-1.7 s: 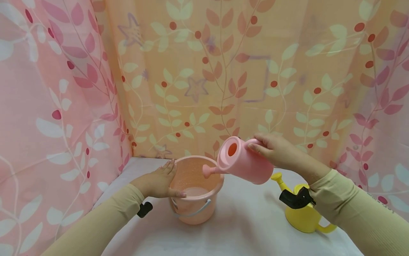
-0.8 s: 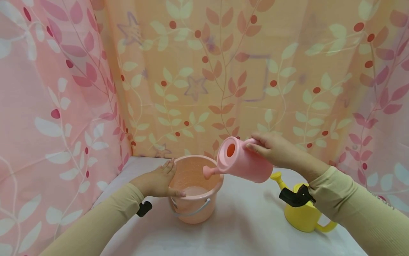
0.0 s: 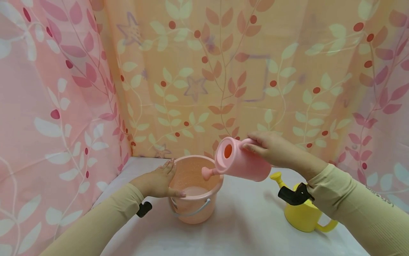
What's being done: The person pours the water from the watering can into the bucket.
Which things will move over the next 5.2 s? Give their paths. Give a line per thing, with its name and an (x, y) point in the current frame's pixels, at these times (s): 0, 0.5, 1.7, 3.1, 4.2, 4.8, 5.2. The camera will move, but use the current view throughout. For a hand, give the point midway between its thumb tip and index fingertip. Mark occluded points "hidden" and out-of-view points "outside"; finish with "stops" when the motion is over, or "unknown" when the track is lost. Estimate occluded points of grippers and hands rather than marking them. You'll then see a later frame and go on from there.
right hand: (246, 151) (243, 151) (237, 150) stops

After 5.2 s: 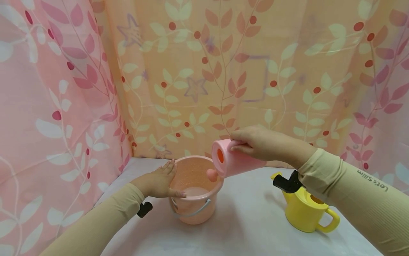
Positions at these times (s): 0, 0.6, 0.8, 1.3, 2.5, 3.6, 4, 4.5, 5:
pink watering can: (238, 158) (238, 158) (238, 158) (238, 158) (237, 157) (237, 155) (239, 155) (245, 159) (252, 162)
right hand: (235, 151) (235, 151) (235, 151) (234, 151) (235, 150) (237, 148) (239, 151) (248, 152) (258, 153)

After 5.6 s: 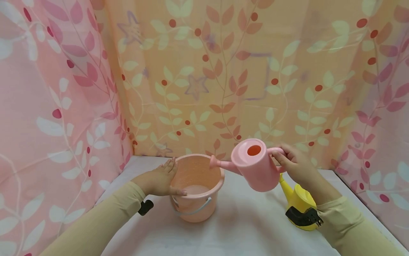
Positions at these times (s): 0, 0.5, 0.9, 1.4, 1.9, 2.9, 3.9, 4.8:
pink watering can: (257, 166) (265, 167) (271, 173) (266, 187) (262, 195) (260, 199) stops
right hand: (269, 155) (284, 161) (291, 172) (285, 188) (281, 196) (277, 202) (280, 198) (334, 192)

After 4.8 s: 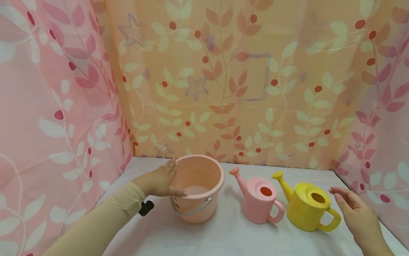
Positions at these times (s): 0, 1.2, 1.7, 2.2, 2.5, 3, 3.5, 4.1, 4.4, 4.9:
yellow watering can: (307, 206) (307, 206) (305, 206) (304, 205) (304, 205) (305, 206) (311, 203) (316, 191) (314, 184) (306, 171)
right hand: (333, 192) (334, 210) (325, 218) (324, 219) (324, 219) (327, 217) (334, 211) (342, 197) (340, 190) (332, 174)

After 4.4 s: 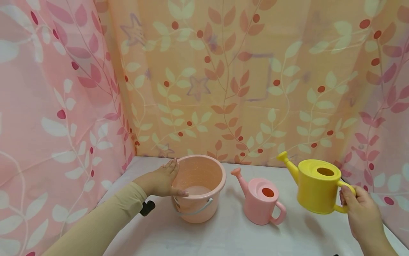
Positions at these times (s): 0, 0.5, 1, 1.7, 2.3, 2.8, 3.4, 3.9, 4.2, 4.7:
yellow watering can: (318, 186) (309, 173) (295, 162) (279, 159) (264, 162) (257, 162) (253, 164) stops
right hand: (343, 192) (335, 175) (320, 160) (300, 154) (282, 154) (271, 152) (263, 152) (261, 152) stops

